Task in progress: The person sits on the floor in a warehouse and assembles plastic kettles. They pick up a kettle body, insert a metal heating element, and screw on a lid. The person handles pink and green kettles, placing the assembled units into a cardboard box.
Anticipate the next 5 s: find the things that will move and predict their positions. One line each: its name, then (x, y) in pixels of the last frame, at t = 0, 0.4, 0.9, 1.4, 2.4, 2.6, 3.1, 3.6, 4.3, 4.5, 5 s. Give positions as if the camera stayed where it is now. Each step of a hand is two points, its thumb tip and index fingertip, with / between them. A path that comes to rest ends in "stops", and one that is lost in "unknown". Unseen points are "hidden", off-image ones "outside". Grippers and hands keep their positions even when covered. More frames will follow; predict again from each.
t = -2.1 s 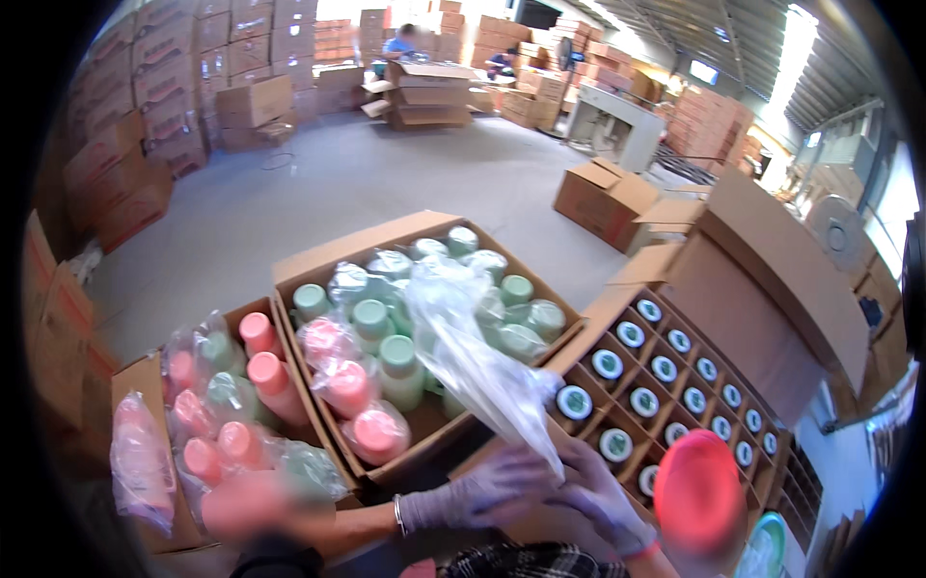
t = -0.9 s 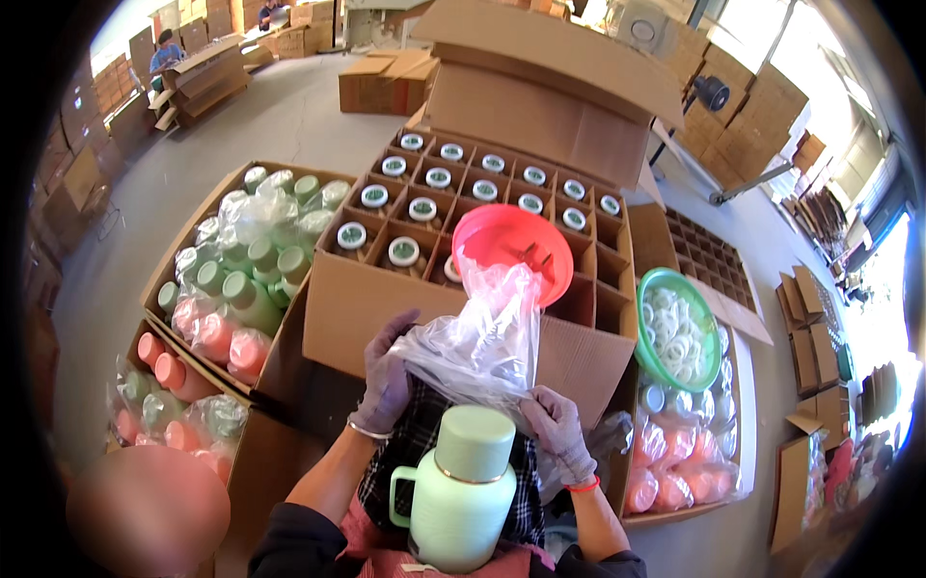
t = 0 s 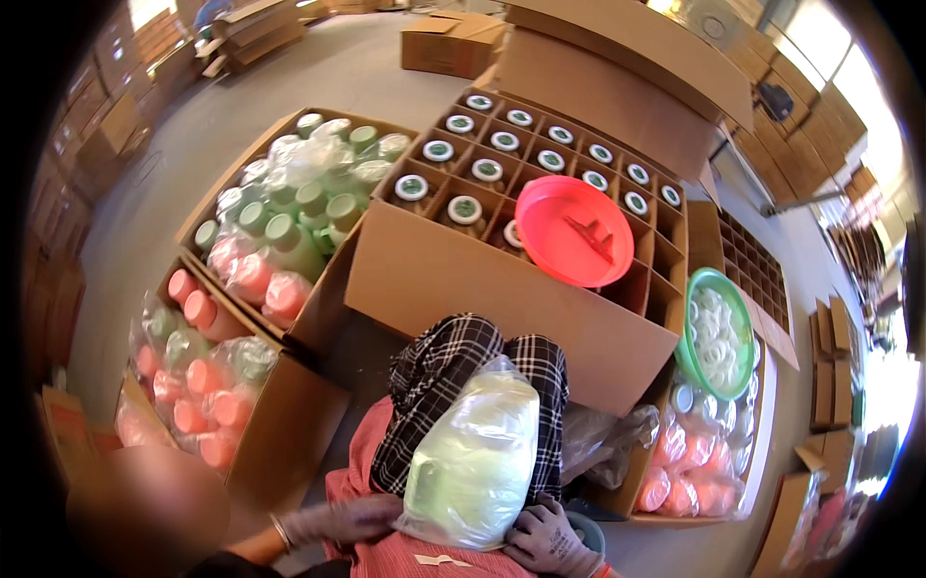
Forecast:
green plastic kettle: (470, 465) (392, 458) (198, 346) (216, 335) stops
clear plastic bag: (475, 448) (366, 441) (190, 347) (217, 331) stops
pink plastic kettle body: (220, 322) (220, 322) (220, 322) (220, 322) (215, 329) (198, 316) (492, 344) (481, 461) (467, 465) (463, 450) (463, 450)
pink cup-shaped cap: (201, 308) (201, 308) (201, 308) (201, 308) (571, 203) (597, 242) (589, 250) stops
pink round base lid with black center: hidden hidden hidden hidden hidden hidden (573, 282) (522, 408) (518, 391) (515, 344) (454, 233)
left hand: (399, 516)/(415, 493) (364, 470)/(371, 445) (227, 371)/(220, 369) (207, 324)/(193, 321) (214, 316)/(206, 307) (187, 304)/(175, 295) (375, 418)/(374, 382) (445, 386)/(490, 375) (464, 432)/(480, 362) (491, 407)/(505, 324) (434, 227)/(460, 242)
right hand: (505, 547)/(510, 533) (497, 534)/(497, 521) (310, 388)/(296, 369) (365, 374)/(353, 355) (571, 245)/(589, 238) (595, 261)/(616, 248) (601, 357)/(577, 301) (561, 429)/(561, 409) (549, 423)/(553, 388) (561, 321)/(564, 319) (622, 211)/(631, 195)

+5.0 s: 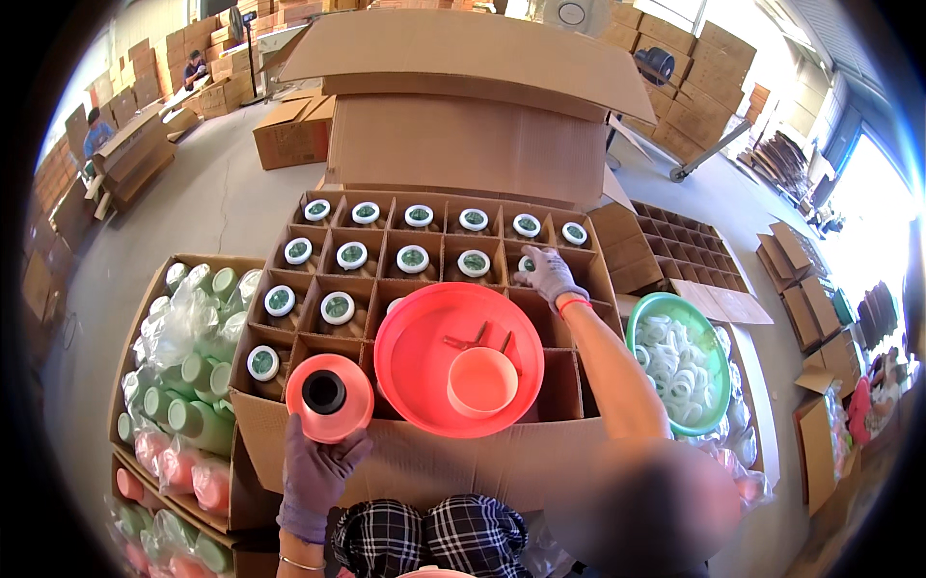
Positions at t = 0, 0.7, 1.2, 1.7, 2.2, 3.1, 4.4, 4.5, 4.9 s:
pink plastic kettle body: (434, 572) (434, 572) outside outside outside outside outside outside outside
pink round base lid with black center: (328, 396) (322, 399) (322, 399) (322, 399) (322, 399) (319, 394) outside outside outside
silver vacuum flask liner: (530, 266) (444, 464) outside outside outside outside hidden hidden hidden
left hand: (295, 412)/(334, 410) (369, 458)/(414, 414) outside/(362, 556) outside outside/(347, 575) (332, 543)/(347, 512) outside outside outside
right hand: (520, 275)/(526, 251) (470, 530)/(493, 462) outside outside outside (329, 397)/(295, 372) outside/(420, 573) outside outside

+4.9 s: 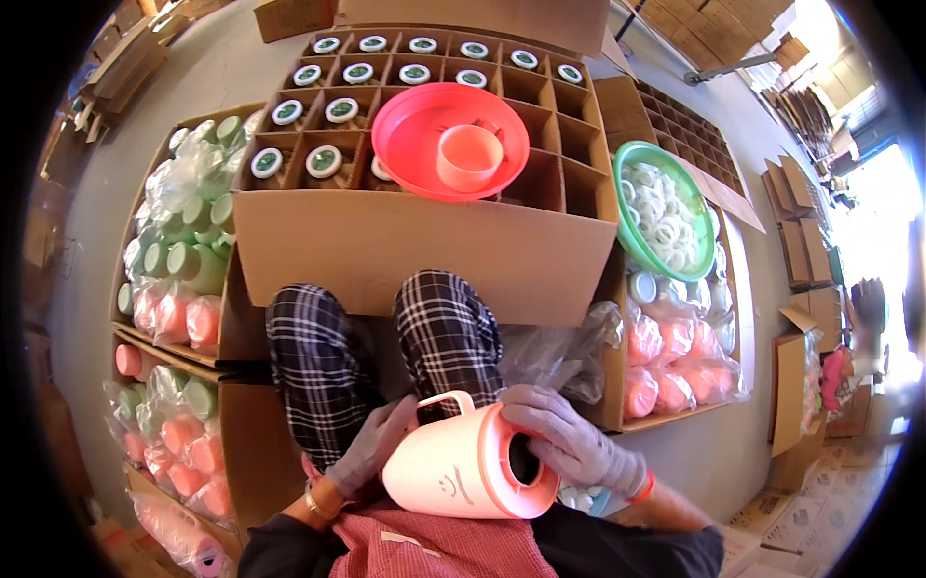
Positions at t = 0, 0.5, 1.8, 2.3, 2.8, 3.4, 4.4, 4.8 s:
pink plastic kettle body: (460, 465) (419, 488) (478, 383) (436, 426) (325, 370) (323, 352) (440, 454) (472, 450)
pink cup-shaped cap: (469, 158) (469, 158) (469, 158) (469, 158) (467, 154) (414, 137) stops
pink round base lid with black center: (521, 460) (493, 505) (590, 400) (533, 429) (380, 340) (357, 317) (473, 423) (510, 434)
red-handled two-pronged tool: (489, 130) (489, 130) (489, 130) (489, 130) (489, 130) (494, 148) (525, 387) (541, 406)
left hand: (412, 409)/(419, 403) (414, 435)/(433, 426) (411, 359)/(416, 343) (394, 358)/(409, 362) (241, 345)/(252, 333) (244, 328)/(262, 326) (403, 501)/(376, 417) (479, 492)/(466, 431)
right hand: (529, 449)/(506, 406) (474, 557)/(424, 511) (580, 369)/(525, 288) (536, 517)/(475, 352) (479, 166)/(488, 138) (471, 133)/(472, 135) (498, 378)/(507, 399) (520, 401)/(520, 423)

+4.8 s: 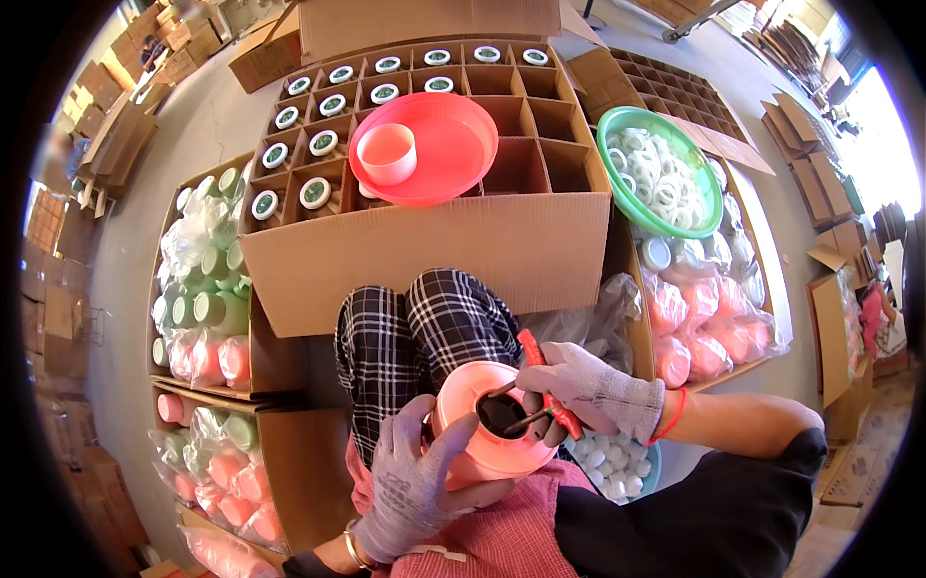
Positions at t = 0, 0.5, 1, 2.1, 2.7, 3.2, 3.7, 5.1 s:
pink plastic kettle body: (485, 441) (484, 435) (455, 439) (468, 410) (448, 417) (375, 381) (390, 396) (290, 315)
pink round base lid with black center: (499, 416) (487, 411) (471, 408) (535, 392) (511, 391) (356, 308) (315, 323) hidden
red-handled two-pronged tool: (546, 387) (521, 385) hidden (463, 166) stops
white kettle stopper: hidden hidden hidden hidden hidden hidden (607, 452) (313, 256)
left hand: (498, 483)/(469, 421) (496, 485)/(465, 424) (411, 438)/(417, 368) (425, 377)/(421, 337) (407, 368)/(412, 334) (323, 381)/(318, 345) (348, 449)/(356, 430) (298, 372)/(298, 355)
right hand: (523, 385)/(529, 408) (492, 383)/(509, 390) (446, 206)/(440, 192) (546, 406)/(522, 316) (511, 448)/(464, 363) (613, 421)/(616, 403) (586, 447)/(599, 434) (370, 204)/(383, 153)

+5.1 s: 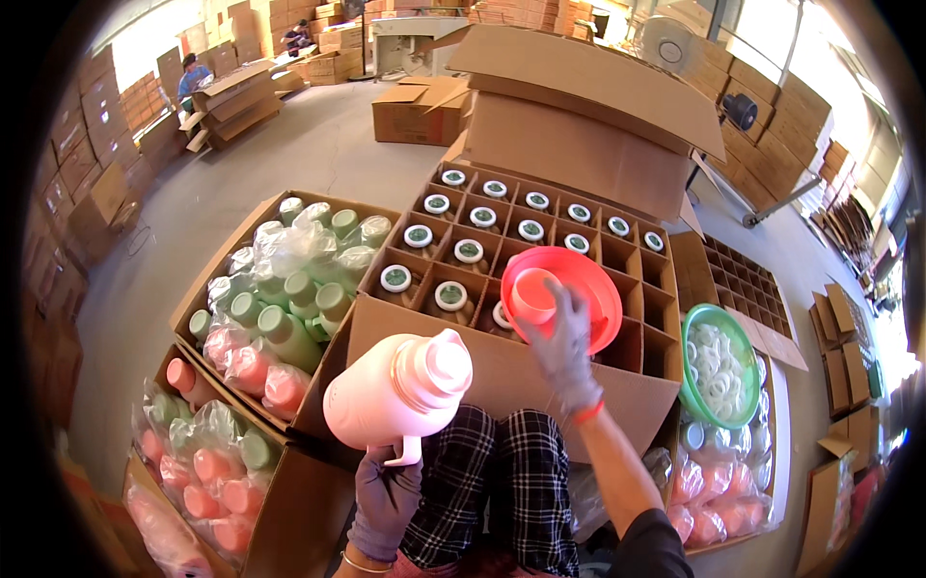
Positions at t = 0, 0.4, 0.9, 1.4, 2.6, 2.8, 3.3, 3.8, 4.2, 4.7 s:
pink plastic kettle body: (394, 393) (397, 371) (537, 465) (465, 526) hidden hidden (489, 546) (489, 546) (473, 548) (418, 573)
pink cup-shaped cap: (534, 295) (537, 360) (522, 424) (504, 487) (501, 479) (501, 477) (501, 477) (501, 477) (489, 488) (388, 506)
pink round base lid with black center: hidden (319, 377) (524, 534) hidden hidden hidden hidden hidden hidden hidden
white kettle stopper: (449, 358) (500, 361) hidden hidden hidden hidden hidden hidden hidden hidden
clear plastic bag: hidden hidden hidden (260, 262) (252, 269) (284, 309) (449, 276) (477, 401) (466, 512) (374, 550)
left hand: (389, 448)/(395, 434) (393, 434)/(397, 407) (474, 488)/(481, 461) (338, 462)/(349, 446) (313, 336)/(314, 316) (376, 393)/(385, 371) (409, 353)/(413, 326) (426, 449)/(439, 447) outside (384, 562)/(400, 539)
right hand: (512, 336)/(537, 298) (544, 389)/(557, 339) (562, 368)/(534, 371) (487, 496)/(463, 465) (436, 388)/(439, 357) (395, 346)/(394, 328) (560, 280)/(553, 256) (559, 432)/(566, 416) outside outside

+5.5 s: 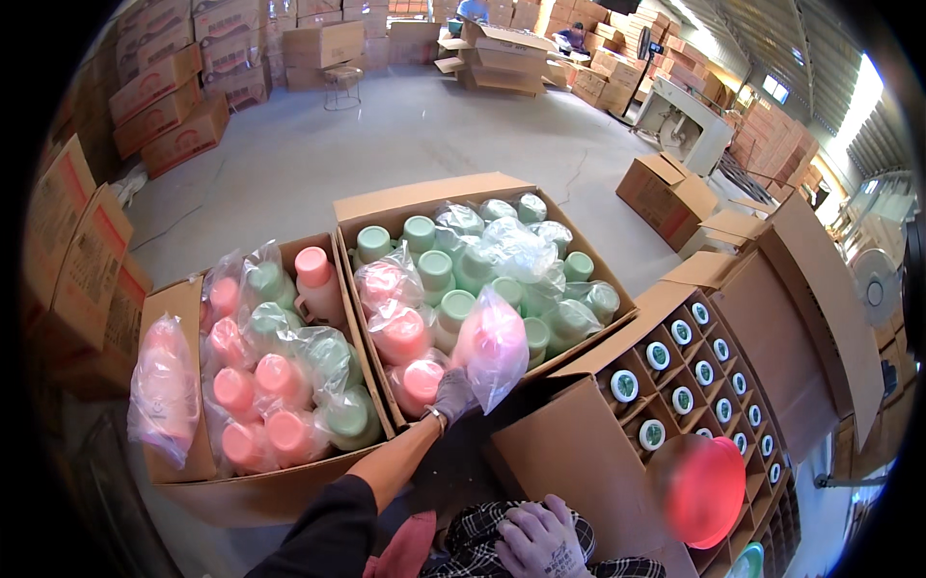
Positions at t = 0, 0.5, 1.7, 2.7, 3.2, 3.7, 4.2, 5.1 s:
pink plastic kettle body: (488, 354) (412, 365) stops
pink cup-shaped cap: (499, 341) (416, 360) stops
clear plastic bag: (492, 350) (419, 359) stops
green plastic kettle body: (375, 260) (375, 260) (596, 453) outside outside outside outside hidden
green cup-shaped cap: (373, 241) (373, 241) (455, 459) (647, 427) stops
green round base lid with black center: hidden hidden (691, 435) outside outside outside (694, 490) (657, 497)
red plastic basin: (705, 491) (705, 491) (705, 491) (705, 491) (705, 491) (705, 491) (713, 495) (738, 539)
left hand: (473, 383)/(470, 382) (411, 271)/(405, 272) (451, 459)/(483, 455) (641, 482)/(662, 457) outside outside/(639, 577) (678, 508)/(677, 493) (641, 513)/(651, 488)
right hand: (503, 548)/(507, 527) (513, 533)/(518, 513) (686, 508)/(680, 444) outside outside outside/(679, 576) (673, 543)/(695, 528) (758, 467)/(770, 458)

